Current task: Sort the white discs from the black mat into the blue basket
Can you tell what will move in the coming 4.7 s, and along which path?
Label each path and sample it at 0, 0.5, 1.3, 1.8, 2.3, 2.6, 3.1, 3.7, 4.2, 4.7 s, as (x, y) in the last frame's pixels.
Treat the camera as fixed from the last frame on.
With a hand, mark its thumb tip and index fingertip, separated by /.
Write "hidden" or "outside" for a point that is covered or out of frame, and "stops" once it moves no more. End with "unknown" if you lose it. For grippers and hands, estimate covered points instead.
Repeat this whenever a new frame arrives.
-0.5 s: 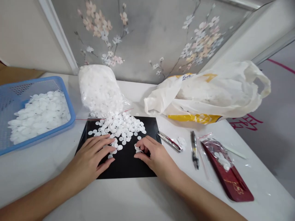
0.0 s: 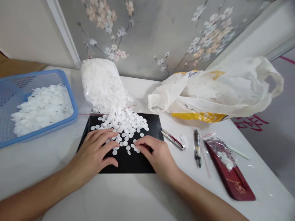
red-handled thread snips: (173, 139) (173, 139) (173, 139) (173, 139) (170, 133) (179, 135) (174, 139) (173, 140) stops
single white disc: hidden hidden hidden (143, 155) (155, 145) (162, 139) (169, 135) (170, 135) stops
left hand: (119, 157)/(118, 149) (116, 151)/(113, 155) (112, 146)/(118, 149) (116, 150)/(112, 152) (142, 154)/(137, 155) (167, 137)/(165, 135) (173, 133)/(167, 123) (175, 137)/(170, 123) stops
right hand: (138, 145)/(135, 148) (145, 147)/(143, 150) (139, 157)/(136, 162) (145, 154)/(143, 150) (175, 139)/(173, 137) (186, 137)/(177, 121) (182, 144)/(178, 127) (181, 145)/(173, 130) (181, 146)/(173, 132) (180, 147)/(172, 134)

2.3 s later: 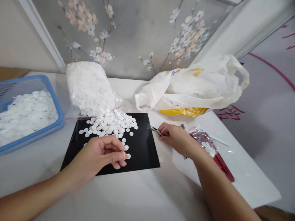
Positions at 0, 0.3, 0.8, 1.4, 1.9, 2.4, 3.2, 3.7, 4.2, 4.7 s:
red-handled thread snips: (159, 131) (164, 133) (159, 137) (157, 138) (157, 140) (158, 140) (162, 132) (158, 139) (150, 138) (158, 145)
single white disc: (142, 144) (148, 138) (154, 133) (155, 133) (155, 135) (155, 136) (153, 137) hidden hidden hidden
left hand: (128, 154)/(124, 156) (152, 135)/(151, 134) (157, 131)/(153, 122) (158, 134)/(155, 121) (157, 135)/(154, 120) (157, 136)/(155, 119) (156, 136)/(154, 118) (125, 122)/(130, 120) (112, 143)/(114, 150) (124, 157)/(122, 162)
right hand: (163, 136)/(161, 135) (169, 133)/(160, 119) (166, 140)/(160, 125) (164, 141)/(156, 128) (165, 142)/(156, 130) (164, 143)/(156, 132) (169, 136)/(161, 127) (156, 138)/(154, 133) (150, 139)/(151, 148) (132, 159)/(131, 157)

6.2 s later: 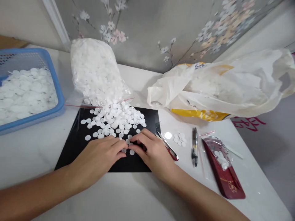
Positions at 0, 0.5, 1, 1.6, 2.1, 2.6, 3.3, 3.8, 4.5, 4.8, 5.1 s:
small handful of white discs: hidden (107, 141) (110, 140) (113, 139) (108, 147) (103, 156) hidden hidden hidden hidden hidden
small handful of white discs: hidden (138, 143) hidden hidden hidden (131, 141) (135, 142) (132, 143) (132, 148) (127, 147) (129, 148)
left hand: (122, 151)/(122, 155) (112, 145)/(114, 146) (120, 148)/(119, 149) (114, 135)/(108, 135) (128, 156)/(127, 158) (105, 151)/(102, 153) (111, 146)/(114, 149) (114, 150)/(115, 148) (108, 154)/(106, 153) (107, 154)/(105, 152) (107, 148)/(104, 155)
right hand: (132, 143)/(131, 145) (138, 142)/(137, 141) (146, 132)/(144, 134) (139, 146)/(138, 146) (139, 132)/(136, 131) (133, 138)/(135, 141) (124, 143)/(128, 146) (128, 133)/(124, 139) (121, 149)/(116, 147) (117, 152)/(117, 148) (118, 154)/(121, 154)

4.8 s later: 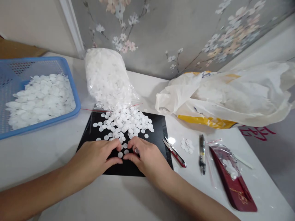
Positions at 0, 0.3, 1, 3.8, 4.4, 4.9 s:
single white disc: hidden hidden (115, 154) (119, 161) stops
left hand: (118, 156)/(116, 154) (119, 150)/(115, 156) (112, 133)/(112, 141) unknown
right hand: (127, 154)/(127, 151) (129, 156)/(132, 157) (118, 158)/(113, 161) unknown

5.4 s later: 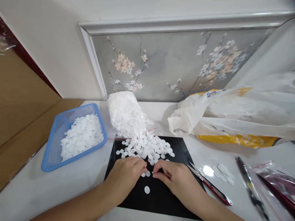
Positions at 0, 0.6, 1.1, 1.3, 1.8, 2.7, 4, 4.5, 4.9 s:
single white disc: (147, 190) (147, 190) (147, 190) (147, 190) (147, 190) (147, 190) (147, 190) (139, 172) (132, 158)
small handful of white discs: hidden (135, 173) (134, 168) hidden hidden hidden hidden hidden (130, 161)
small handful of white discs: hidden (167, 175) hidden hidden hidden (167, 171) hidden (166, 166) (174, 164)
left hand: (144, 168)/(143, 175) (146, 155)/(146, 165) (142, 148)/(143, 166) (144, 155)/(141, 163) (142, 167)/(142, 174) (154, 165)/(149, 174) (149, 194)/(150, 186) (143, 178)/(143, 183) (135, 156)/(133, 155)
right hand: (154, 174)/(154, 176) (158, 158)/(156, 164) (160, 154)/(159, 158) (157, 161)/(158, 164) (153, 162)/(161, 171) (150, 168)/(155, 177) (152, 164)/(158, 170) (155, 166)/(156, 163) (166, 151)/(177, 163)

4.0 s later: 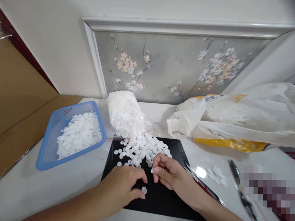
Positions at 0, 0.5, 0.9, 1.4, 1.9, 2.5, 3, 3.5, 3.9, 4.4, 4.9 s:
single white disc: (144, 190) (137, 172) (131, 159) hidden hidden hidden hidden hidden hidden hidden hidden
small handful of white discs: hidden hidden (128, 162) hidden hidden (125, 163) hidden hidden hidden (127, 171) (125, 168)
small handful of white discs: hidden (164, 167) (172, 165) hidden hidden hidden (166, 164) (158, 155) (158, 158) (155, 162) (154, 157)
left hand: (146, 194)/(148, 187) (140, 179)/(140, 184) (133, 156)/(132, 156) (142, 174)/(142, 179) (140, 157)/(134, 166) (136, 152)/(130, 159) (138, 150)/(139, 158) (136, 164)/(139, 166) (142, 156)/(142, 168) (142, 156)/(145, 170) (140, 152)/(142, 164)
right hand: (151, 165)/(156, 171) (154, 167)/(154, 164) (165, 153)/(175, 164) (153, 166)/(152, 172) (154, 163)/(153, 170) (151, 155)/(153, 162) (154, 147)/(168, 155) (149, 156)/(148, 159) (147, 159)/(150, 164) (149, 162)/(152, 163) (149, 158)/(148, 164)

